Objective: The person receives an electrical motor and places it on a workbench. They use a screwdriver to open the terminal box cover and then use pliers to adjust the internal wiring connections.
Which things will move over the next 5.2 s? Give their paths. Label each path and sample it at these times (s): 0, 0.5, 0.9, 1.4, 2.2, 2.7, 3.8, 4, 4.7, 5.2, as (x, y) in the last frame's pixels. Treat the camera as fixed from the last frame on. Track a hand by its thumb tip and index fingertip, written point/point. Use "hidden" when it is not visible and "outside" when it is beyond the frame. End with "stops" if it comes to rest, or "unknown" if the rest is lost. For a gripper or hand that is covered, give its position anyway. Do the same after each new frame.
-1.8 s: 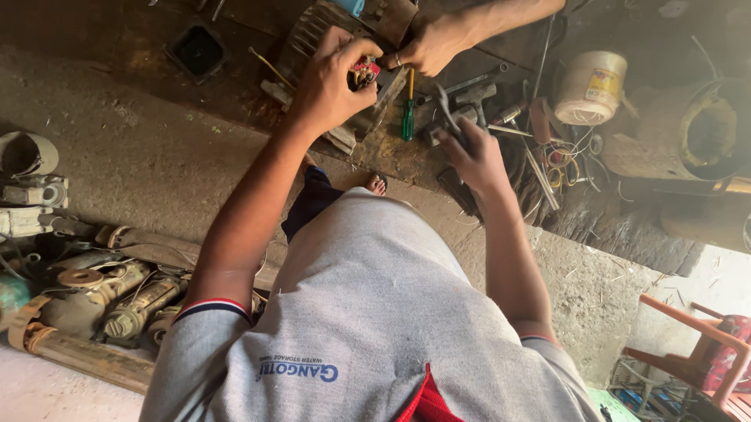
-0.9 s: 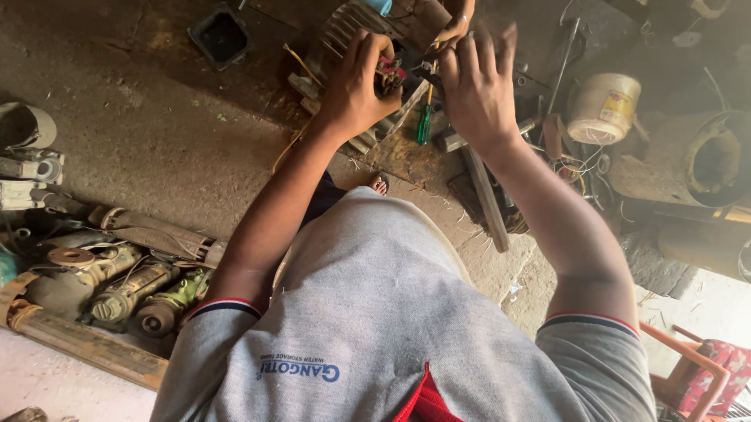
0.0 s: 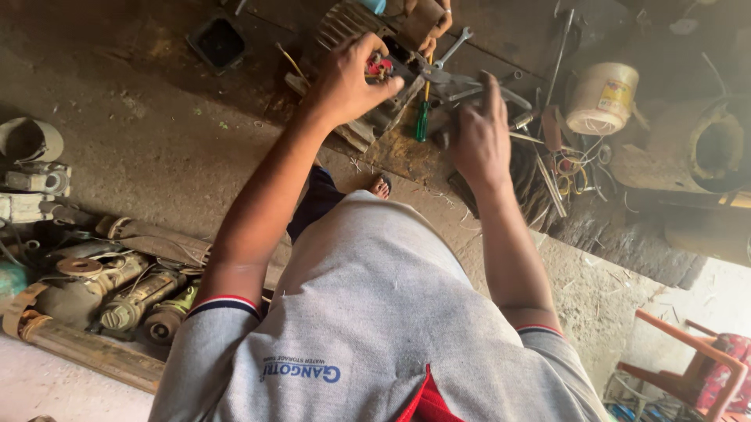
red terminal block with yellow wires: (378, 68) (351, 22) (244, 30) (213, 27) (175, 24) stops
dark metal pliers: (452, 82) (442, 126) (436, 126) (455, 123) (446, 72) (460, 46) (450, 54) stops
left hand: (402, 80)/(380, 52) (360, 24)/(359, 5) (245, 20)/(242, 9) unknown
right hand: (449, 112)/(462, 105) (436, 146)/(430, 147) (436, 146)/(429, 154) (446, 144)/(438, 150) (435, 91)/(456, 88) (417, 52)/(421, 43) (395, 79)/(395, 69) (394, 81)/(394, 71) stops

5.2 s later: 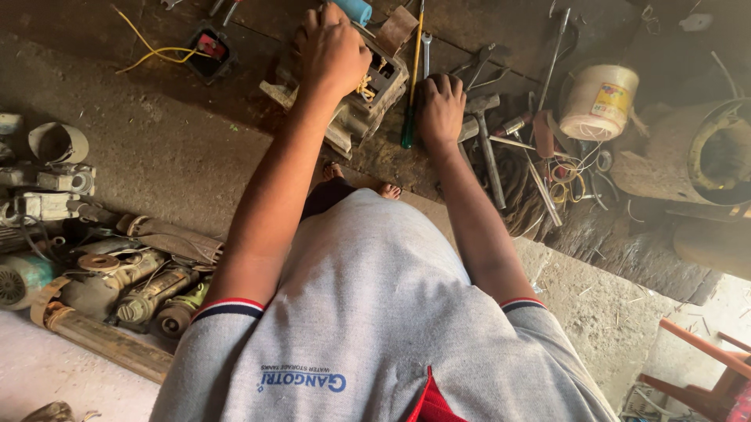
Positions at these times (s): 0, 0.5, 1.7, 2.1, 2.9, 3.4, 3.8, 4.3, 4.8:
left hand: (362, 50)/(354, 54) (367, 54)/(350, 48) (370, 54)/(351, 38) (369, 57)/(356, 55) (364, 52)/(352, 43) (299, 7)/(313, 22) (366, 20)/(359, 17) (413, 18)/(401, 16) (406, 20)/(387, 16)

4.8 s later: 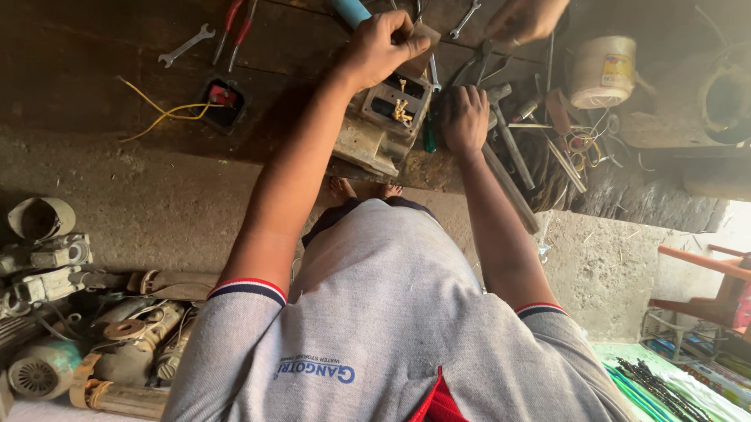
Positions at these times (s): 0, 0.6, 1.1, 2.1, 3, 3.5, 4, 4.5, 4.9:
steel ring spanner: hidden hidden hidden hidden (449, 94) (433, 78) (427, 76) (418, 73) (410, 77)
left hand: (427, 44)/(406, 43) (420, 20)/(396, 35) (407, 35)/(394, 44) (411, 37)/(399, 44) (417, 47)/(402, 44) (408, 69)/(405, 43) (404, 82)/(406, 44) (403, 78)/(403, 46) (401, 76)/(399, 53)
right hand: (446, 97)/(448, 94) (492, 56)/(469, 49) (485, 33)/(461, 25) (465, 49)/(468, 37) (459, 98)/(454, 101) (451, 85)/(450, 77) (440, 86)/(433, 66) (436, 78)/(426, 66) (424, 64)/(417, 60)

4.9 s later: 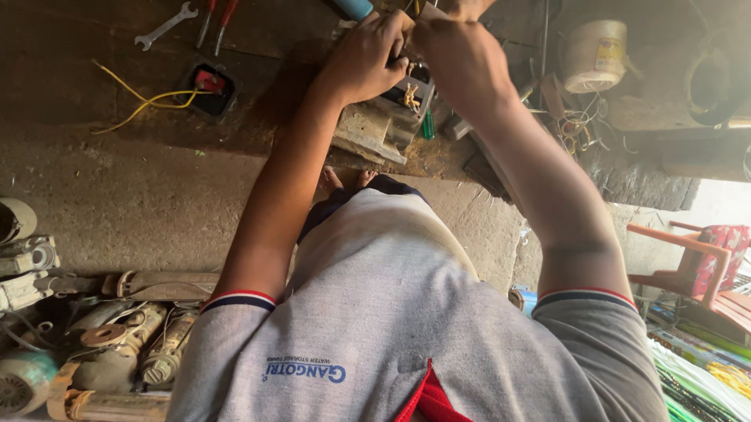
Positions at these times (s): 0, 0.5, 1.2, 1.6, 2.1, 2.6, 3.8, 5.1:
steel ring spanner: (417, 61) (407, 65) (417, 55) (430, 49) (421, 38) (432, 37) (418, 27) (459, 30)
left hand: (404, 60)/(404, 35) (398, 56)/(397, 35) (420, 64)/(414, 49) (419, 63)/(412, 52) (405, 60)/(406, 49) (415, 59)/(411, 47) (406, 54)/(404, 38) (416, 58)/(414, 49)
right hand: (431, 48)/(423, 43) (413, 40)/(406, 20) (420, 44)/(418, 27) (428, 48)/(439, 32) (421, 45)/(429, 39) (428, 41)/(434, 36) (419, 36)/(428, 30) (461, 23)/(470, 9)

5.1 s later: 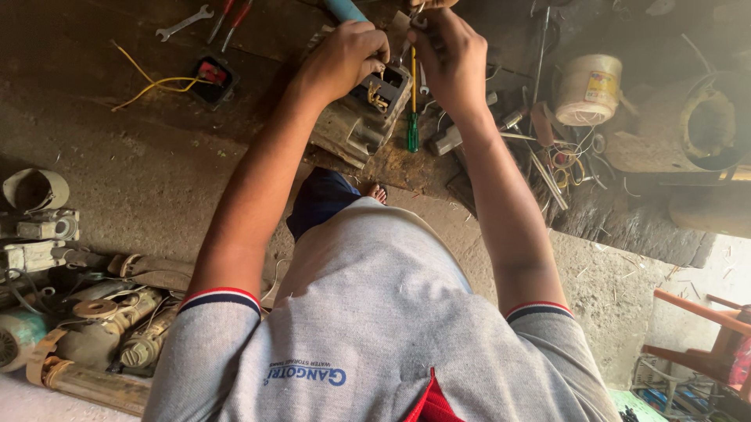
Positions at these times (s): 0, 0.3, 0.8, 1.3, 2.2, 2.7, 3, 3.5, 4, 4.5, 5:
steel ring spanner: (411, 38) (431, 52) (431, 106) (429, 114) (434, 125) (442, 111) (433, 97) hidden hidden hidden hidden
left hand: (382, 65)/(378, 56) (387, 73)/(375, 73) (379, 72)/(367, 71) (383, 69)/(368, 71) (377, 47)/(361, 54) (309, 10)/(322, 7) (297, 16)/(317, 20) (304, 27)/(318, 38) (310, 30)/(318, 42) stops
right hand: (412, 31)/(420, 18) (436, 47)/(442, 39) (438, 103)/(446, 96) (433, 111)/(440, 106) (438, 124)/(444, 117) (453, 106)/(462, 103) (439, 93)/(451, 78) (382, 45)/(396, 21) (382, 39)/(397, 24) (382, 40)/(401, 22) (398, 38)/(408, 16)

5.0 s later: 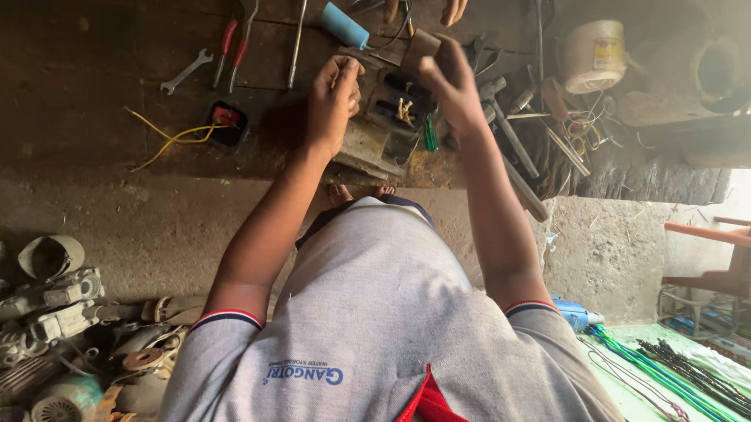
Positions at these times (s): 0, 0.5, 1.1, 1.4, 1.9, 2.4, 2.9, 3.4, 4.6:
small metal bolt with nut: hidden hidden (348, 74) (343, 76) (349, 68) (353, 60) (353, 52) (343, 53) (346, 55)
left hand: (354, 64)/(358, 76) (337, 59)/(355, 67) (329, 68)/(354, 43) (339, 73)/(351, 39) (345, 71)/(350, 39) (350, 65)/(357, 44) (354, 62)/(363, 48) (352, 67)/(358, 57) (352, 67)/(360, 61)
right hand: (433, 60)/(439, 37) (445, 119)/(449, 116) (457, 118)/(459, 119) (455, 119)/(458, 122) (450, 129)/(454, 129) (447, 134)/(453, 129) stops

